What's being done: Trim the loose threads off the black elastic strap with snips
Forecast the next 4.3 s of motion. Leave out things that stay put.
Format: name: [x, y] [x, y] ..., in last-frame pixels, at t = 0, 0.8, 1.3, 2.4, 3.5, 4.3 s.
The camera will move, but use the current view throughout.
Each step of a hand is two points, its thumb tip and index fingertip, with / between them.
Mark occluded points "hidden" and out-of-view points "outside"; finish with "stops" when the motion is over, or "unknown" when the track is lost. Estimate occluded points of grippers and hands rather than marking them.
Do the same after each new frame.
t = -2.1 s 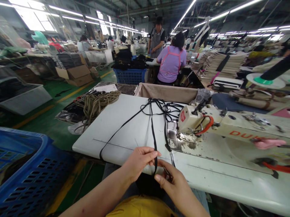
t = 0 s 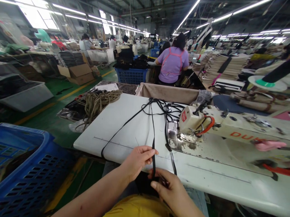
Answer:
pink-handled thread snips: [164, 180] [162, 190] [163, 182] [167, 185] [165, 164] [159, 156]
left hand: [156, 149]/[157, 152] [154, 152]/[153, 144] [155, 152]/[155, 151] [158, 154]/[155, 151] [157, 162]/[156, 157] [155, 161]/[155, 153]
right hand: [151, 182]/[149, 176] [150, 189]/[156, 197] [151, 181]/[160, 188] [158, 188]/[162, 192] [166, 166]/[162, 161] [161, 159]/[160, 153]

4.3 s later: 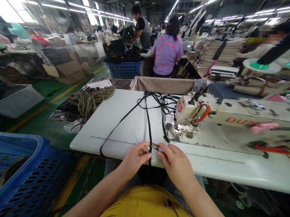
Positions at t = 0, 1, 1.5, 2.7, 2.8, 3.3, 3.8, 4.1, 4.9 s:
pink-handled thread snips: [157, 148] [156, 150] [156, 150] [156, 152] [156, 152] [156, 154] [157, 154] [158, 154] [160, 156]
left hand: [153, 154]/[153, 146] [153, 151]/[155, 154] [154, 154]/[156, 154] [153, 159]/[153, 158] [153, 159]/[153, 158] [154, 159]/[154, 158] [153, 160]/[152, 141] [153, 161]/[154, 146] [154, 164]/[156, 147]
right hand: [159, 150]/[159, 145] [159, 152]/[157, 147] [159, 153]/[157, 149] [159, 156]/[159, 153] [159, 156]/[159, 153] [159, 156]/[158, 153] [159, 156]/[159, 153] stops

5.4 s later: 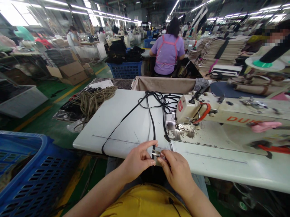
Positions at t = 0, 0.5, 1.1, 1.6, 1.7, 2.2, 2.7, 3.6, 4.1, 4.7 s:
black elastic strap: [154, 127] [153, 127] [149, 127] [150, 127] [151, 128] [151, 128] [153, 128] [147, 128] [146, 128] [144, 129]
pink-handled thread snips: [159, 154] [159, 156] [158, 163] [159, 161] [159, 163] [172, 158] [166, 158] [154, 160] [157, 156] [153, 151]
left hand: [156, 163]/[157, 142] [155, 165]/[156, 142] [157, 150]/[151, 148] [159, 149]/[151, 148] [159, 149]/[151, 148] [156, 145]/[151, 143] [156, 156]/[154, 149] [149, 165]/[146, 153] [146, 165]/[144, 154] [145, 167]/[141, 161]
right hand: [160, 156]/[161, 157] [159, 158]/[162, 162] [158, 163]/[160, 168] [157, 164]/[161, 168] [158, 166]/[162, 171] [161, 156]/[161, 153] [154, 159]/[159, 166] [154, 161]/[157, 165] [154, 157]/[156, 161] [144, 151]/[147, 156]

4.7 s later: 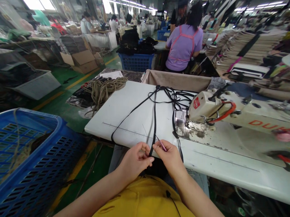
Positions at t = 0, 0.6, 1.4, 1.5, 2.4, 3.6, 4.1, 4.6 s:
pink-handled thread snips: [162, 145] [157, 141] [163, 145] [164, 151] [164, 154] stops
left hand: [153, 159]/[149, 153] [154, 159]/[151, 155] [154, 150]/[153, 155] [155, 150]/[153, 155] [157, 151]/[154, 155] stops
right hand: [153, 144]/[155, 149] [153, 144]/[150, 149] [161, 147]/[160, 147] [163, 150]/[163, 151] [163, 155]/[165, 156] [164, 156]/[166, 158] stops

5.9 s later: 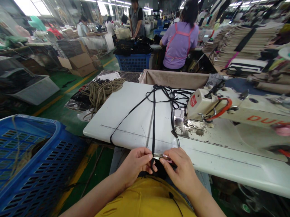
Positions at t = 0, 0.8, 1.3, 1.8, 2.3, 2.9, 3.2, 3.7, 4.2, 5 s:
pink-handled thread snips: [162, 157] [162, 155] [162, 155] [163, 155] [164, 157] [167, 158] [171, 156] [161, 160] [170, 152] [166, 149]
left hand: [155, 154]/[153, 159] [155, 152]/[152, 157] [155, 154]/[152, 158] [155, 153]/[152, 157] [155, 154]/[152, 157] [156, 155]/[153, 159] [157, 154]/[154, 158] [161, 157]/[157, 160] [158, 153]/[154, 156] [159, 152]/[155, 156]
right hand: [161, 157]/[163, 160] [163, 157]/[165, 159] [163, 157]/[165, 158] [163, 157]/[165, 158] [162, 157]/[164, 159] [162, 157]/[164, 162] [162, 156]/[166, 158] [164, 156]/[158, 156] [165, 152]/[165, 148] [169, 150]/[168, 158]

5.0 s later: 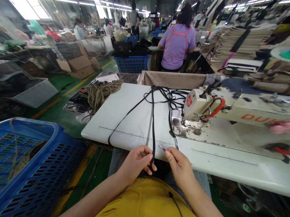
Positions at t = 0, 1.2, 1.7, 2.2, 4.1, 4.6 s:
black elastic strap: [153, 125] [157, 125] [157, 125] [163, 125] hidden hidden
pink-handled thread snips: [164, 149] [176, 159] [180, 160] [174, 161] hidden hidden
left hand: [156, 153]/[153, 156] [165, 156]/[163, 157] [167, 154]/[164, 155] [172, 159]/[169, 157] unknown
right hand: [166, 150]/[166, 158] [171, 157]/[168, 162] [174, 157]/[171, 152] [177, 161]/[173, 159] unknown

